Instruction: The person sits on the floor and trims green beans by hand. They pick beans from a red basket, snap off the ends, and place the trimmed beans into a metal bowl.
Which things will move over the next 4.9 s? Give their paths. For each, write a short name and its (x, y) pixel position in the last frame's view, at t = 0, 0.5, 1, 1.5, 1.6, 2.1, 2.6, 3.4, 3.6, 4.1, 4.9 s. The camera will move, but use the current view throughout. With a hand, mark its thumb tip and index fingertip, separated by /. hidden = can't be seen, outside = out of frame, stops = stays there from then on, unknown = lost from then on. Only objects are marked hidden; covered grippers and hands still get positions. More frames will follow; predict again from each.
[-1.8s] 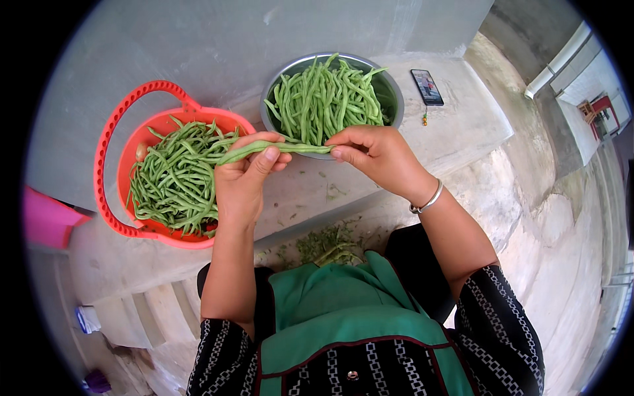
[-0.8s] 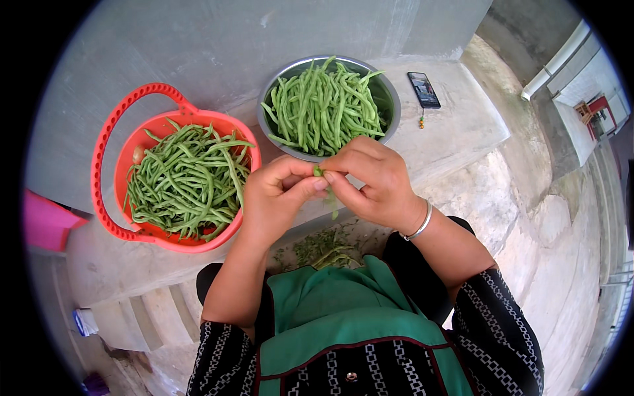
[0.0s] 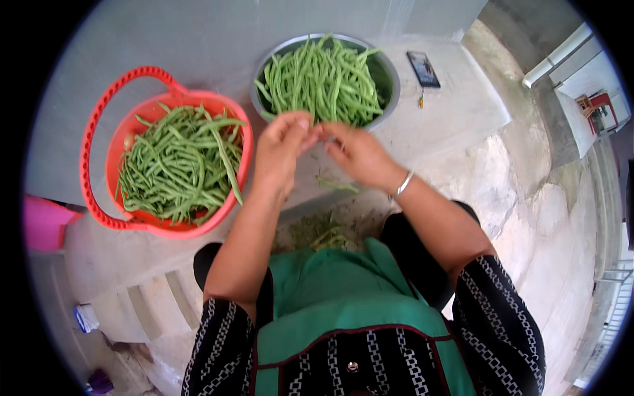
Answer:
green bean: (220, 124) (220, 124) (220, 124) (220, 124) (220, 124) (220, 124) (222, 108) (349, 159) (294, 128) (244, 107) (312, 116)
left hand: (301, 122)/(306, 117) (358, 201)/(361, 199) (338, 277)/(341, 272) (349, 207)/(350, 201) (350, 171)/(352, 162) (195, 138)/(193, 128) (221, 121)/(215, 108) (367, 186)/(369, 172) (321, 139)/(330, 128) (226, 115)/(236, 100) (330, 129)/(329, 121)
right hand: (327, 149)/(319, 141) (375, 210)/(377, 211) (358, 261)/(357, 261) (364, 218)/(363, 215) (379, 179)/(378, 175) (313, 80)/(314, 71) (254, 94)/(258, 87) (363, 160)/(368, 149) (373, 117)/(365, 114) (312, 143)/(305, 156) (344, 145)/(335, 128)

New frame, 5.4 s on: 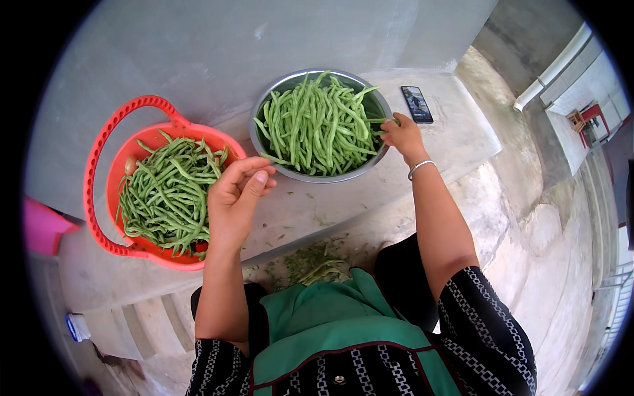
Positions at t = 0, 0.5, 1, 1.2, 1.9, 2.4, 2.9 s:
long pale green bean: (227, 207) (227, 207) (173, 191) (177, 172) (211, 166) (272, 189) (332, 141)
left hand: (262, 174)/(265, 163) (196, 186)/(195, 170) (196, 175)/(194, 161) (146, 184)/(157, 167) (199, 163)/(211, 149) (271, 187)/(287, 170) (302, 164)/(308, 149)
right hand: (390, 121)/(390, 116) (371, 129)/(366, 121) (352, 116)/(342, 100) (322, 150)/(312, 123) (304, 202)/(303, 198) (316, 271)/(301, 262) (338, 185)/(332, 183)

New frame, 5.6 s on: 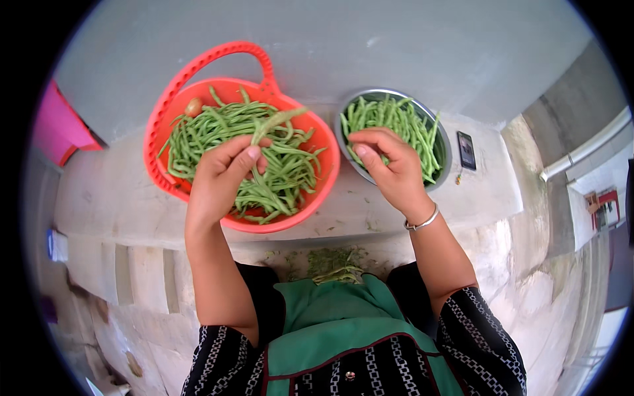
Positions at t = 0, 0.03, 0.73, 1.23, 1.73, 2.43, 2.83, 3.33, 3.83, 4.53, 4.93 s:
wavy green bean: (260, 133) (276, 137) (411, 219) (360, 163) (378, 161) (400, 176) (444, 138) hidden hidden hidden hidden
curved green bean: hidden hidden hidden hidden hidden hidden hidden hidden (331, 129) (399, 172) (416, 197)
left hand: (256, 148)/(267, 145) (271, 152)/(282, 149) (407, 198)/(414, 204) (347, 137)/(358, 135) (368, 163)/(372, 151) (390, 190)/(387, 176) (325, 158)/(326, 140) (281, 157)/(287, 145) (313, 140)/(311, 129) (389, 192)/(390, 180) (411, 215)/(415, 214)
right hand: (360, 148)/(354, 136) (367, 150)/(363, 135) (439, 181)/(426, 180) (411, 186)/(396, 178) (420, 171)/(413, 176) (402, 183)/(385, 184) (450, 134)/(441, 134) (357, 141)/(355, 128) (383, 140)/(390, 115) (439, 175)/(442, 170) (439, 172)/(437, 168)

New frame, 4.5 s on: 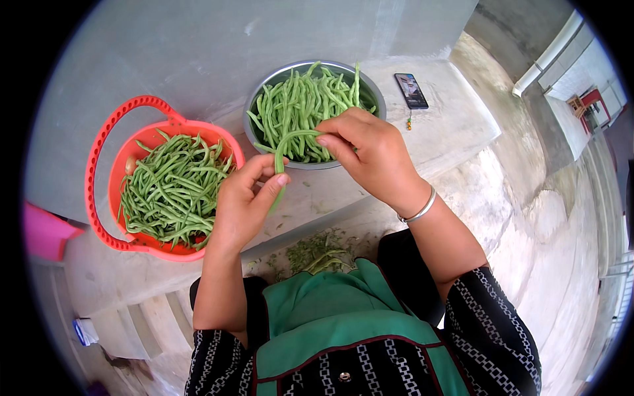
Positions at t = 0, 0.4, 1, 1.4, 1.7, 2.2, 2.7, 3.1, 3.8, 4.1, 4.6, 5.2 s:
curved green bean: (279, 155) (307, 174) (233, 163) (229, 163) (226, 159) (268, 151) (365, 95) hidden hidden hidden hidden hidden
thin green bean: hidden hidden hidden hidden hidden hidden hidden hidden hidden (207, 172) (194, 165) (280, 212)
left hand: (284, 179)/(284, 165) (317, 195)/(328, 190) (207, 153)/(222, 138) (199, 154)/(213, 138) (215, 159)/(229, 143) (271, 157)/(282, 149) (225, 149)/(227, 135) (169, 200)/(170, 192) (152, 212)/(151, 208) (161, 207)/(160, 202) (181, 187)/(181, 180) (296, 195)/(297, 181)
right hand: (325, 138)/(327, 130) (312, 136)/(312, 132) (315, 130)/(302, 148) (298, 158)/(296, 180) (301, 176)/(306, 177) (304, 186)/(304, 178) (369, 94)/(371, 88) (214, 181)/(216, 173) (207, 190)/(211, 184) (214, 179)/(212, 171) (198, 166)/(200, 170) (294, 182)/(295, 171)

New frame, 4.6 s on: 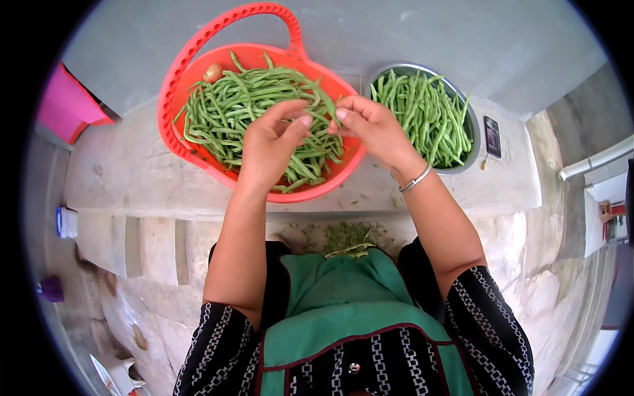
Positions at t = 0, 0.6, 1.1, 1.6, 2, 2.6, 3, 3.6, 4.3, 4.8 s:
thin green bean: (330, 106) (407, 193) (421, 156) (421, 136) (429, 146) (474, 137) hidden hidden hidden hidden
small bunch of green beans: hidden hidden hidden hidden hidden hidden hidden (295, 106) (404, 152) (422, 174)
left hand: (306, 121)/(306, 113) (420, 185)/(425, 173) (407, 132)/(409, 129) (389, 122)/(390, 116) (417, 167)/(420, 163) (396, 136)/(397, 129) (280, 123)/(279, 117) (260, 122)/(257, 116) (406, 159)/(405, 122) (443, 174)/(444, 181)
right hand: (338, 110)/(331, 114) (431, 174)/(439, 166) (441, 165)/(440, 165) (454, 161)/(449, 166) (463, 161)/(454, 157) (471, 130)/(468, 129) (362, 125)/(363, 118) (329, 111)/(330, 104) (431, 151)/(426, 133) (468, 163)/(465, 144)

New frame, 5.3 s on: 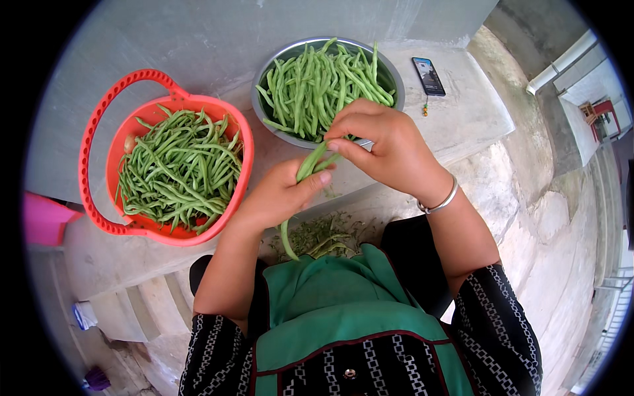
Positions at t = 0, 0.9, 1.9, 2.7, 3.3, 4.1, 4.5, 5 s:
small bunch of green beans: (304, 173) (291, 168) (290, 171) (303, 167) (250, 148) (261, 149) (218, 146) (233, 146)
left hand: (328, 173)/(330, 169) (310, 167)/(316, 159) (310, 159)/(315, 170) (311, 177)/(307, 169) (232, 124)/(245, 122) (236, 127)/(251, 123) (182, 132)/(197, 120) (190, 132)/(205, 122)
right hand: (337, 143)/(336, 135) (350, 139)/(342, 132) (337, 134)/(330, 136) (337, 162)/(338, 155) (341, 168)/(336, 162) (304, 170)/(300, 163) (314, 169)/(318, 163) (307, 172)/(308, 166)

